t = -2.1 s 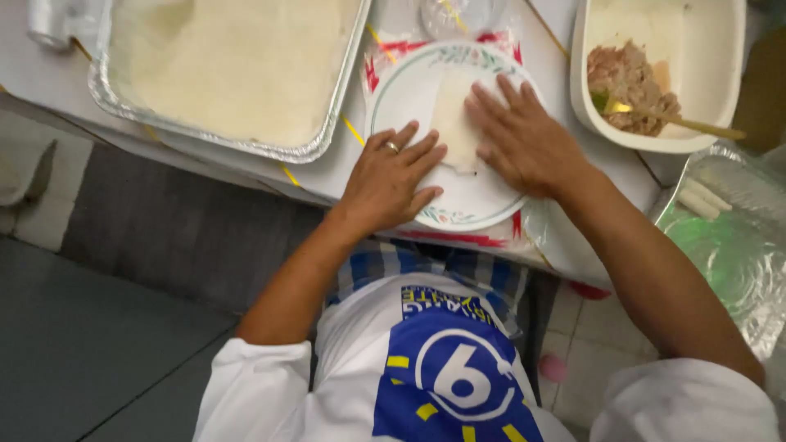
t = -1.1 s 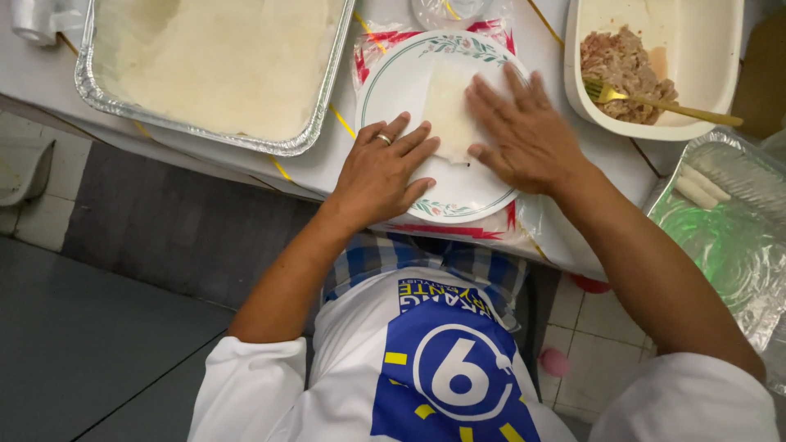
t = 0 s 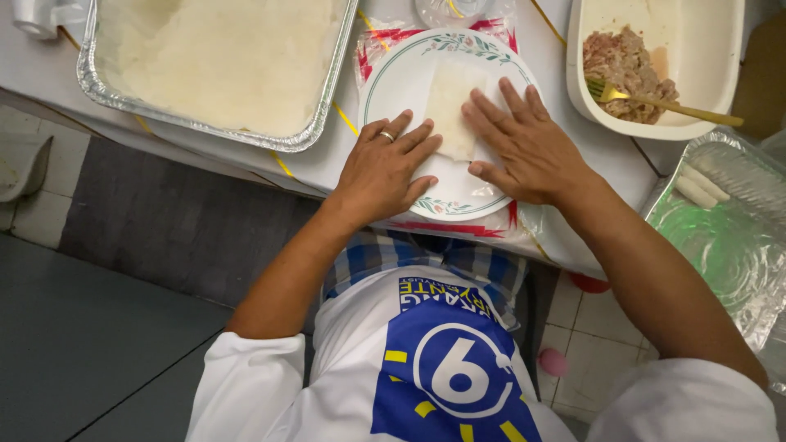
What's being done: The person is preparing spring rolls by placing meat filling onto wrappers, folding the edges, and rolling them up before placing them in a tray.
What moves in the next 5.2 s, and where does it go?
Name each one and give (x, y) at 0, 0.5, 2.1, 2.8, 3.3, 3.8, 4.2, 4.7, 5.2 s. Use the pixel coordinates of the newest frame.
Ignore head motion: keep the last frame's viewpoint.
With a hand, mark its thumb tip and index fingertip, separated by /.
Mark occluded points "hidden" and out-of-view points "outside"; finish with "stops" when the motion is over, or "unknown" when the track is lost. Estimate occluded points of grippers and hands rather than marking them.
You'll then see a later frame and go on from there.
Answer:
right hand: (473, 168)/(466, 107) (478, 149)/(475, 88) (457, 16)/(471, 28) (468, 138)/(474, 129) (433, 147)/(440, 145) (446, 166)/(462, 147) (462, 159)/(471, 151) (450, 156)/(454, 149) (439, 160)/(438, 144)

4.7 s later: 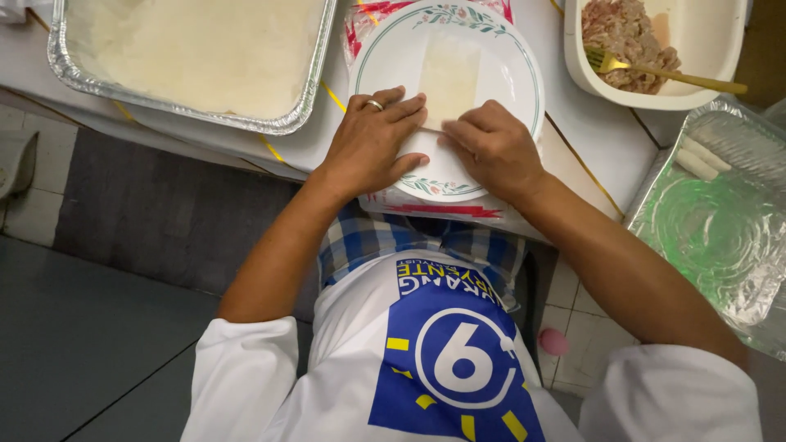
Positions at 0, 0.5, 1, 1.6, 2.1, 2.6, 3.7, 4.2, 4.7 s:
left hand: (423, 158)/(424, 119) (423, 158)/(426, 121) (431, 135)/(432, 121) (442, 124)/(431, 124) (448, 124)/(437, 113) (439, 117)/(445, 107) (420, 110)/(423, 108) (427, 106)/(429, 110) (434, 104)/(428, 109)
right hand: (443, 136)/(447, 128) (432, 140)/(431, 123) (459, 138)/(458, 124) (460, 132)/(460, 121) (458, 130)/(459, 121) (456, 122)/(454, 111) (468, 125)/(472, 114) (473, 126)/(485, 96) (468, 123)/(473, 111)

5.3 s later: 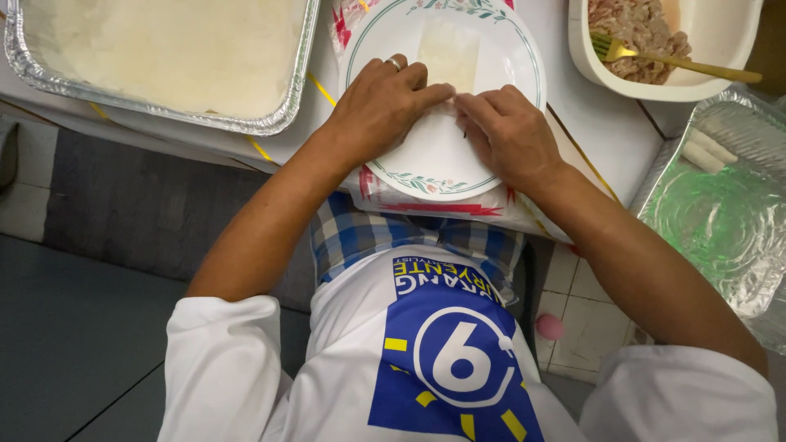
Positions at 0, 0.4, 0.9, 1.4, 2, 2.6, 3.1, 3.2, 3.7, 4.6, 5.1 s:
left hand: (424, 100)/(448, 89) (428, 103)/(443, 96) (428, 109)/(445, 86) (417, 98)/(433, 92) (419, 93)/(430, 89) (417, 82)/(437, 83) (432, 87)/(433, 82) (431, 86)/(433, 82) (421, 83)/(423, 89) (422, 77)/(417, 78) (418, 70)/(429, 74)
right hand: (462, 117)/(460, 100) (465, 115)/(460, 99) (462, 113)/(460, 100) (461, 110)/(461, 99) (470, 103)/(458, 91) (471, 91)/(468, 90) (465, 109)/(482, 83) (464, 107)/(480, 90) (459, 100)/(466, 88) (465, 97)/(460, 82) (467, 90)/(465, 71)

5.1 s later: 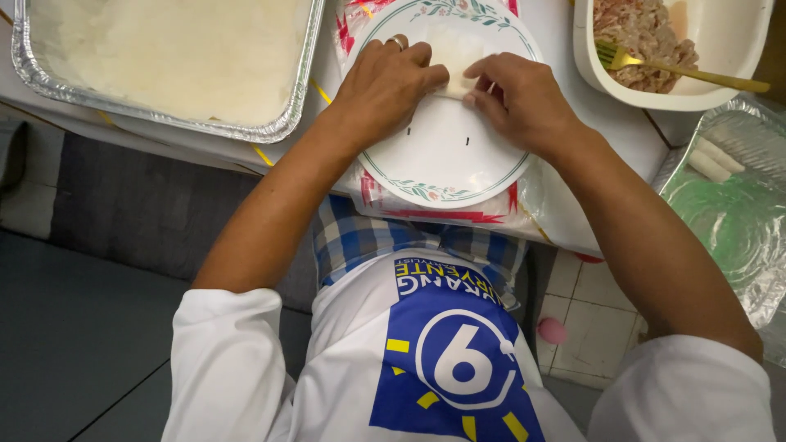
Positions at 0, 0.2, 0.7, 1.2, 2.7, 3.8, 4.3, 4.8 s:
spring roll wrapper with meat filling: (453, 71) (456, 72) (455, 71) (450, 68) (451, 63) (453, 49) (450, 44) (451, 38)
left hand: (421, 78)/(432, 82) (423, 78)/(432, 83) (430, 76)/(442, 68) (427, 79)/(419, 80) (431, 64)/(419, 70) (431, 55)/(433, 45) (424, 39)/(416, 51) (425, 33)/(419, 41)
right hand: (470, 98)/(469, 79) (474, 121)/(477, 76) (472, 95)/(477, 85) (467, 89)/(473, 77) (466, 86)/(469, 66) (464, 62)/(469, 56) (464, 50)/(471, 53) (465, 50)/(471, 42)

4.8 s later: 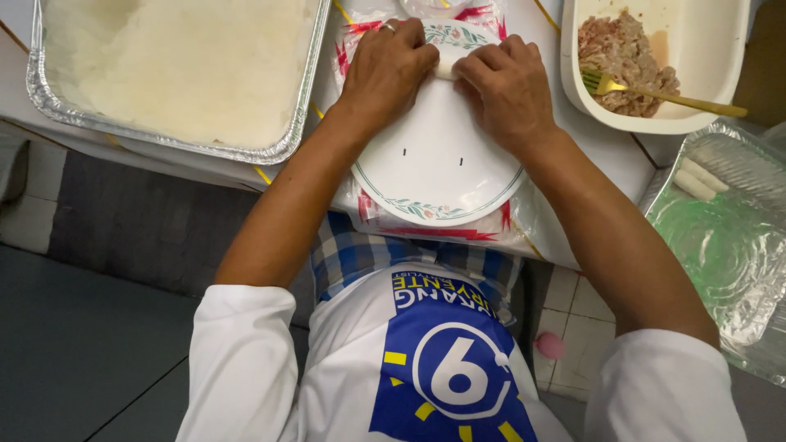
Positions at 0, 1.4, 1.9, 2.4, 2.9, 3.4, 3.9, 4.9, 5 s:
spring roll wrapper with meat filling: (445, 65) (434, 110) (436, 145) (442, 190) (438, 215) (446, 220) (439, 223) stops
left hand: (420, 60)/(415, 67) (437, 116)/(448, 101) (429, 153)/(431, 132) (436, 195)/(440, 171) (451, 229)/(456, 200) (450, 228)/(457, 213) (449, 231)/(457, 203) (438, 228)/(446, 212) (439, 229)/(444, 211)
right hand: (458, 76)/(464, 69) (444, 115)/(444, 117) (453, 170)/(457, 124) (460, 205)/(466, 178) (455, 220)/(460, 203) (462, 235)/(477, 201) (456, 228)/(459, 212) (449, 234)/(455, 207) (447, 235)/(454, 204)

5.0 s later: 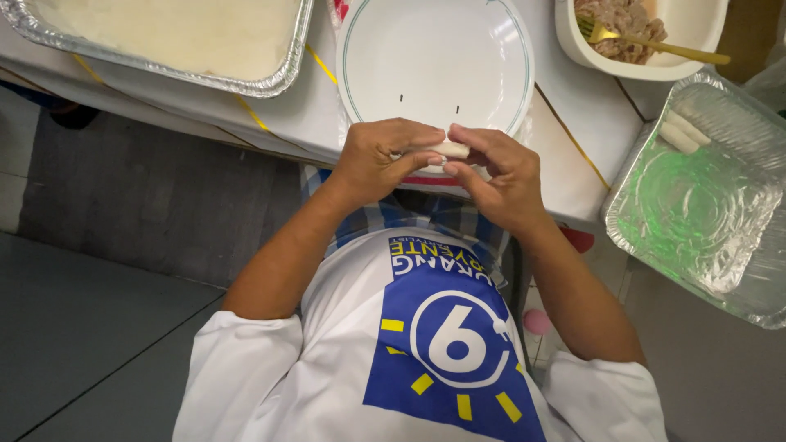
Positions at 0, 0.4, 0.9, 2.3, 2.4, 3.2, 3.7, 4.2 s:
spring roll wrapper with meat filling: (438, 150) (436, 154) (436, 151) (429, 154) (432, 154) (425, 157) (427, 137) (410, 109)
left hand: (439, 157)/(445, 138) (438, 162)/(440, 140) (432, 166)/(433, 135) (423, 165)/(426, 145) (425, 165)/(428, 147) (422, 173)/(420, 134) (433, 155)/(418, 105) (419, 112)/(406, 84)
right hand: (447, 164)/(454, 130) (446, 162)/(447, 141) (452, 161)/(455, 144) (440, 173)/(453, 124) (437, 168)/(444, 137) (439, 161)/(439, 148) (438, 148)/(442, 132) (420, 143)/(442, 99)

